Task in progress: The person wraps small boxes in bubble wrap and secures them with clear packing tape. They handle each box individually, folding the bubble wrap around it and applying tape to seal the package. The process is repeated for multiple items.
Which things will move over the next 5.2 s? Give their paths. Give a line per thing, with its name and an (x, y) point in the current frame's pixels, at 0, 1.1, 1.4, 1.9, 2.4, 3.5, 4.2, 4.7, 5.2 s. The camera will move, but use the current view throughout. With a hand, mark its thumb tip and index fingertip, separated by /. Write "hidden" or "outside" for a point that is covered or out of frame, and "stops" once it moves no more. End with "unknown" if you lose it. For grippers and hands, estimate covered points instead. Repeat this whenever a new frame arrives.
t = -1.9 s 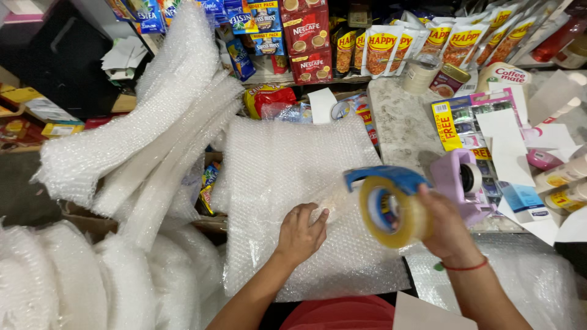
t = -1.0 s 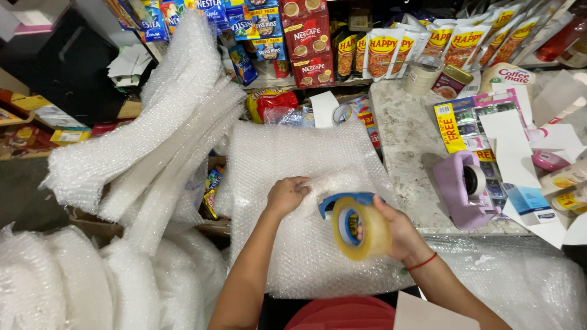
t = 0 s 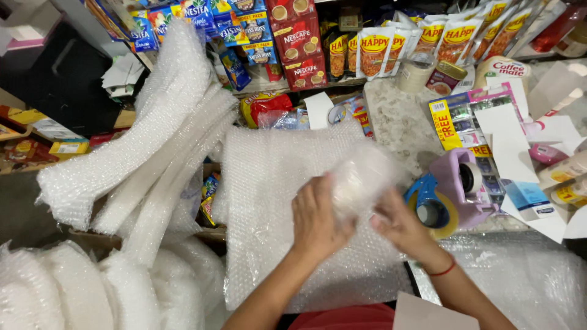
blue tape dispenser with clear tape roll: (431, 209) (431, 209) (431, 209) (431, 209) (431, 209) (431, 209) (431, 215) (446, 211) (412, 239)
bubble-wrapped bottle: (360, 182) (345, 230) (342, 231) (345, 232) (335, 233) (330, 232) (304, 214) (328, 229) (349, 247)
left hand: (350, 219)/(320, 177) (346, 253)/(317, 212) (349, 259)/(346, 225) (348, 260)/(328, 225) (349, 250)/(342, 233) (326, 227)/(333, 218) (294, 197)/(294, 197) (337, 228)/(331, 227) (373, 251)/(364, 253)
right hand: (369, 218)/(378, 188) (353, 251)/(368, 210) (362, 250)/(353, 224) (367, 249)/(359, 218) (354, 241)/(347, 231) (336, 244)/(334, 221) (417, 233)/(424, 219) (467, 192)/(458, 205) (476, 197)/(429, 220)

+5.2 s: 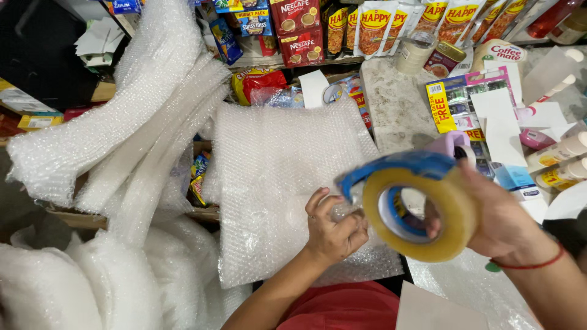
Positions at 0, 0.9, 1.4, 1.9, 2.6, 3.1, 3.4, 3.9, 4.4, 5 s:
blue tape dispenser with clear tape roll: (413, 207) (370, 251) (425, 183) (445, 188) (445, 188) (445, 188) (445, 188) (445, 188) (422, 184) (441, 166)
bubble-wrapped bottle: (341, 218) (299, 186) (294, 199) (371, 173) (335, 195) (329, 206) (318, 201) (309, 201) (292, 187) (339, 203)
left hand: (366, 222)/(356, 224) (277, 153)/(283, 146) (293, 198)/(292, 178) (314, 198)/(280, 148) (346, 225)/(308, 178) (338, 233)/(321, 202) (335, 221)/(323, 203) (323, 209)/(301, 177) (288, 171)/(284, 165) (356, 207)/(351, 201)
right hand: (475, 163)/(425, 188) (398, 211)/(380, 229) (403, 197)/(415, 191) (426, 182)/(397, 143) (365, 218)/(360, 205) (335, 230)/(343, 198) (335, 209)/(330, 202) (324, 209)/(317, 193) (401, 204)/(417, 186) (507, 150)/(454, 161)

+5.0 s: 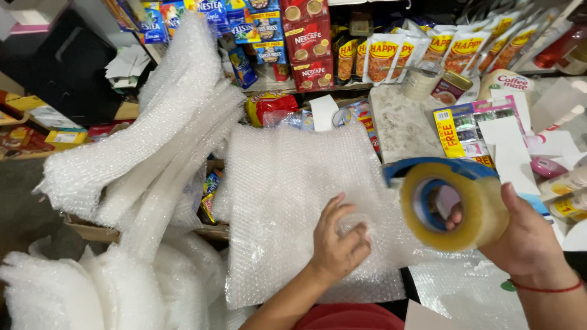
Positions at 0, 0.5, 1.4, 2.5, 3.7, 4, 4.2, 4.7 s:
blue tape dispenser with clear tape roll: (448, 202) (426, 238) (425, 261) (428, 215) (429, 220) stops
bubble-wrapped bottle: (349, 231) (362, 242) (322, 209) (300, 223) (341, 236) (342, 236) (333, 231) (329, 235)
white paper slip: (429, 318) (429, 318) (429, 318) (429, 318) (418, 295) (416, 292) (333, 265) (341, 269)
left hand: (365, 236)/(360, 229) (381, 257)/(375, 253) (331, 203)/(307, 182) (292, 204)/(295, 189) (310, 237)/(308, 224) (322, 232)/(321, 233) (314, 217)/(316, 208) (338, 250)/(309, 208)
right hand: (513, 187)/(461, 195) (462, 195)/(437, 217) (478, 230)/(435, 249) (413, 225)/(425, 215) outside/(427, 311) (400, 259)/(395, 252) (327, 232)/(330, 227) (316, 227)/(318, 224)

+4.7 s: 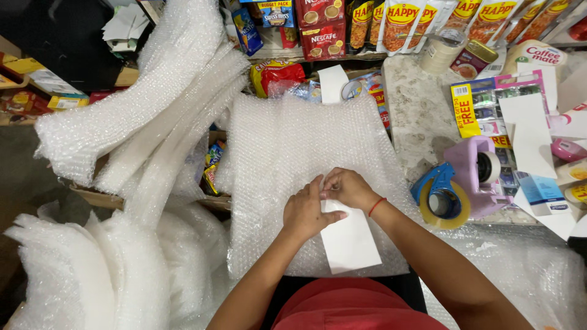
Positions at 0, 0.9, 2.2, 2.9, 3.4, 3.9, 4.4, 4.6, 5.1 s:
bubble-wrapped bottle: (338, 204) (345, 211) (356, 198) (348, 197) (350, 196) (347, 192) (361, 157) outside hidden
white paper slip: (349, 237) (354, 232) (348, 195) (346, 194) (350, 194) (345, 192) (373, 167) (558, 201) hidden
left hand: (345, 219)/(318, 175) (319, 230)/(327, 193) (334, 216)/(339, 211) (331, 217)/(338, 210) (335, 213)/(337, 210) (333, 210)/(333, 206) (337, 232)/(333, 229) (339, 228)/(334, 222) (341, 270)/(336, 245)
right hand: (324, 195)/(326, 192) (367, 224)/(348, 188) (503, 188)/(503, 189) (510, 217)/(529, 223) (357, 206)/(366, 184) (350, 197)/(370, 193) (367, 193)/(386, 155) (488, 205)/(495, 189) (430, 250)/(436, 214)

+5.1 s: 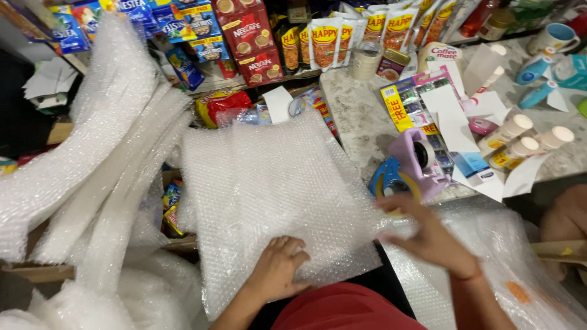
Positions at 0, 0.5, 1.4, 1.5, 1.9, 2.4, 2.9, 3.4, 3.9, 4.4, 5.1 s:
bubble wrap sheet: (284, 202) (279, 201) (285, 205) (286, 205) (276, 191) (277, 192) (272, 184) (289, 200) (293, 198) (288, 198) (298, 204)
left hand: (313, 282)/(304, 258) (295, 281)/(291, 278) (262, 230)/(238, 212) (262, 232)/(241, 211) (245, 226)/(244, 214) (294, 278)/(288, 263) (289, 253)/(283, 256) (293, 253)/(304, 242) (300, 272)/(297, 251) (267, 192)/(266, 188) (299, 208)/(285, 182)
right hand: (380, 241)/(379, 206) (342, 262)/(339, 254) (341, 230)/(353, 202) (343, 227)/(343, 200) (336, 205)/(332, 188) (342, 254)/(335, 243) (331, 228)/(334, 224) (332, 231)/(326, 231) (302, 123)/(301, 122) (284, 200)/(288, 168) (302, 140)/(296, 137)

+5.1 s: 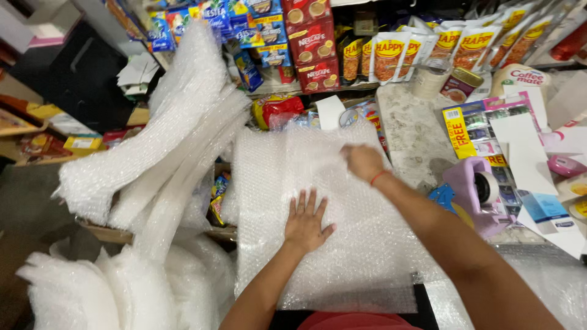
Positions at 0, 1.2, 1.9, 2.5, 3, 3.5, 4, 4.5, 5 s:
bubble wrap sheet: (335, 220) (339, 235) (334, 225) stops
small blue and white box: (547, 213) (547, 213) (547, 213) (534, 210) (535, 201) (372, 223) (337, 277) (332, 266) (326, 247)
long white paper slip: (530, 170) (530, 170) (530, 170) (530, 170) (529, 167) (351, 171) (375, 195) (408, 228) (415, 241)
left hand: (336, 225)/(325, 196) (302, 210)/(304, 201) (335, 227)/(320, 203) (333, 229)/(318, 206) (336, 229)/(321, 204) (345, 203)/(360, 204) (354, 252)/(352, 232) (345, 243)/(344, 229) (332, 216)/(327, 212)
right hand: (348, 158)/(343, 154) (382, 222)/(366, 215) (528, 199)/(529, 192) (536, 220)/(550, 220) (525, 222)/(544, 221) (375, 257)/(392, 240) (345, 284)/(328, 235) (342, 275)/(341, 237) (348, 249)/(354, 245)

